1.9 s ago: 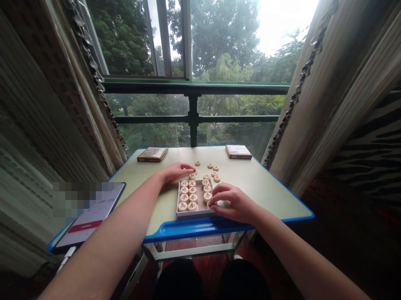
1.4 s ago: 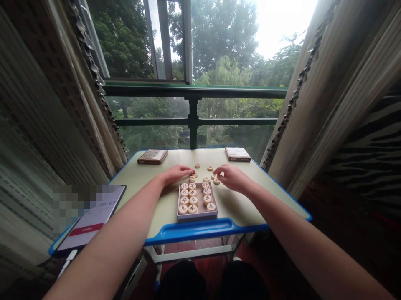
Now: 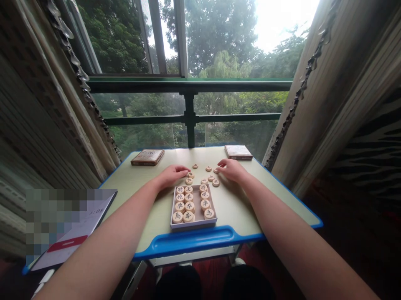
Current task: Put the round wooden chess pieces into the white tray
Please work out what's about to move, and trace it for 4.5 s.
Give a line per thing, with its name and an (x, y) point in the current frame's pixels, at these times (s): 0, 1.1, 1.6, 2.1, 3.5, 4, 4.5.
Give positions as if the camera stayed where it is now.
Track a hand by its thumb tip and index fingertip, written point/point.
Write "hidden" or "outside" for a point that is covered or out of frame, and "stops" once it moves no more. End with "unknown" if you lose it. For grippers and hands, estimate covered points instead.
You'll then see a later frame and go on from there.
round wooden chess piece: (189, 181) (189, 181) (188, 180) (186, 174) (197, 188) (197, 189) (196, 192)
left hand: (192, 172)/(191, 172) (191, 175)/(190, 170) (192, 179)/(185, 179) (190, 176)/(186, 172) (185, 163)/(184, 164) (185, 162)/(184, 163) (183, 158)/(182, 164)
right hand: (217, 169)/(217, 167) (220, 172)/(214, 172) (216, 173)/(212, 173) (211, 172)/(206, 173) (194, 190)/(195, 185) (195, 192)/(194, 186) (195, 189)/(194, 186)

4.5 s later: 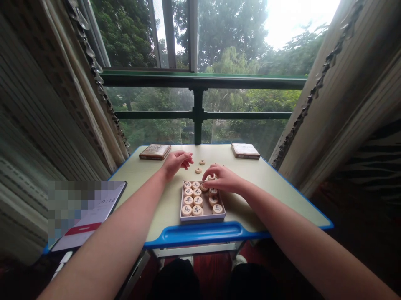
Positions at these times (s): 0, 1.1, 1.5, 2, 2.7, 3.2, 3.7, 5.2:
round wooden chess piece: hidden (223, 168) (216, 162) (206, 181) (204, 186) stops
left hand: (193, 153)/(192, 159) (193, 159)/(191, 164) (194, 161)/(190, 165) (195, 162)/(191, 166) (195, 161)/(191, 165) (195, 162)/(192, 166) (197, 163)/(192, 166) (199, 169)/(197, 169)
right hand: (204, 184)/(203, 181) (224, 167)/(222, 165) (217, 167)/(214, 161) (207, 184)/(204, 179) (203, 189)/(201, 183) (215, 170)/(213, 167) (227, 169)/(221, 168) (221, 170)/(221, 168)

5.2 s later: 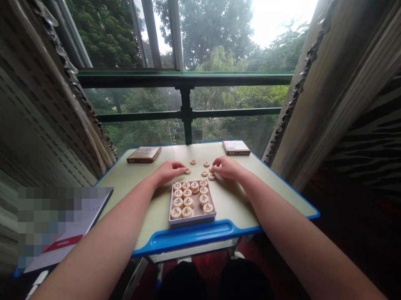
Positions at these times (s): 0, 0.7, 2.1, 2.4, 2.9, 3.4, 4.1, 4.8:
round wooden chess piece: (193, 163) (193, 163) (183, 165) (179, 161) (190, 165) (196, 163) (193, 165) (196, 190)
left hand: (189, 169)/(188, 170) (189, 170)/(188, 170) (186, 162)/(186, 163) (185, 162)/(183, 157) (197, 168)/(197, 161) (196, 164)/(196, 161) (192, 162)/(192, 161) (170, 144)/(172, 150)
right hand: (212, 169)/(212, 167) (211, 171)/(211, 168) (209, 163)/(206, 163) (207, 161)/(203, 158) (196, 164)/(194, 163) (198, 163)/(195, 162) (196, 168)/(194, 162) (196, 196)/(196, 189)

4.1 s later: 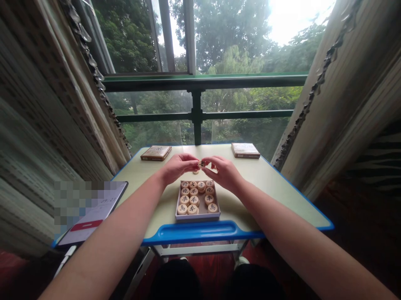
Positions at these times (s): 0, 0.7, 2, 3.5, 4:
round wooden chess piece: (200, 165) (203, 189) (202, 195) stops
left hand: (199, 162)/(200, 161) (179, 143)/(181, 150) (180, 144)/(182, 152) (194, 174)/(196, 166) (191, 173)/(195, 167)
right hand: (203, 168)/(201, 162) (202, 195)/(202, 188) (205, 193)/(201, 195) (218, 178)/(220, 175) (218, 180)/(216, 177)

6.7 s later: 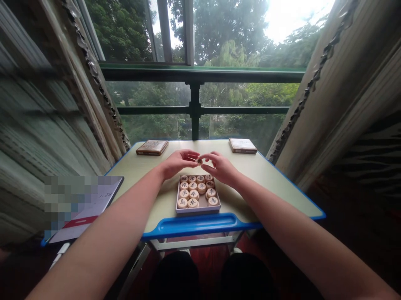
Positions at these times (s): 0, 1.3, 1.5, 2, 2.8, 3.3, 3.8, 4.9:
round wooden chess piece: (199, 161) (203, 194) (202, 194) (201, 197) stops
left hand: (199, 166)/(200, 156) (195, 156)/(197, 156) (194, 155)/(197, 156) (197, 160)/(200, 162) (201, 168)/(202, 165) (200, 166)/(201, 164) (200, 166)/(202, 165) (197, 163)/(196, 161)
right hand: (202, 166)/(200, 160) (205, 197)/(202, 193) (206, 197)/(202, 194) (205, 198)/(202, 194) (206, 199)/(205, 195) (205, 201)/(204, 197) (209, 201)/(206, 197) (221, 170)/(218, 164)

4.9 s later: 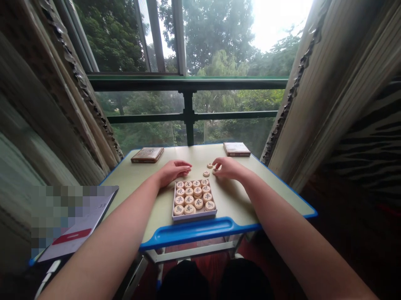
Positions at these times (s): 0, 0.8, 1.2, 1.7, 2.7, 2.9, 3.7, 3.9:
round wooden chess piece: (215, 169) (212, 170) (199, 191) (198, 197) (197, 202) (197, 203) (199, 200) (199, 200)
right hand: (216, 174)/(213, 168) (211, 174)/(210, 170) (201, 198)/(197, 191) (201, 203)/(198, 195) (199, 211)/(203, 214) (197, 213)/(204, 215) (197, 181)/(204, 184) (210, 165)/(210, 158)

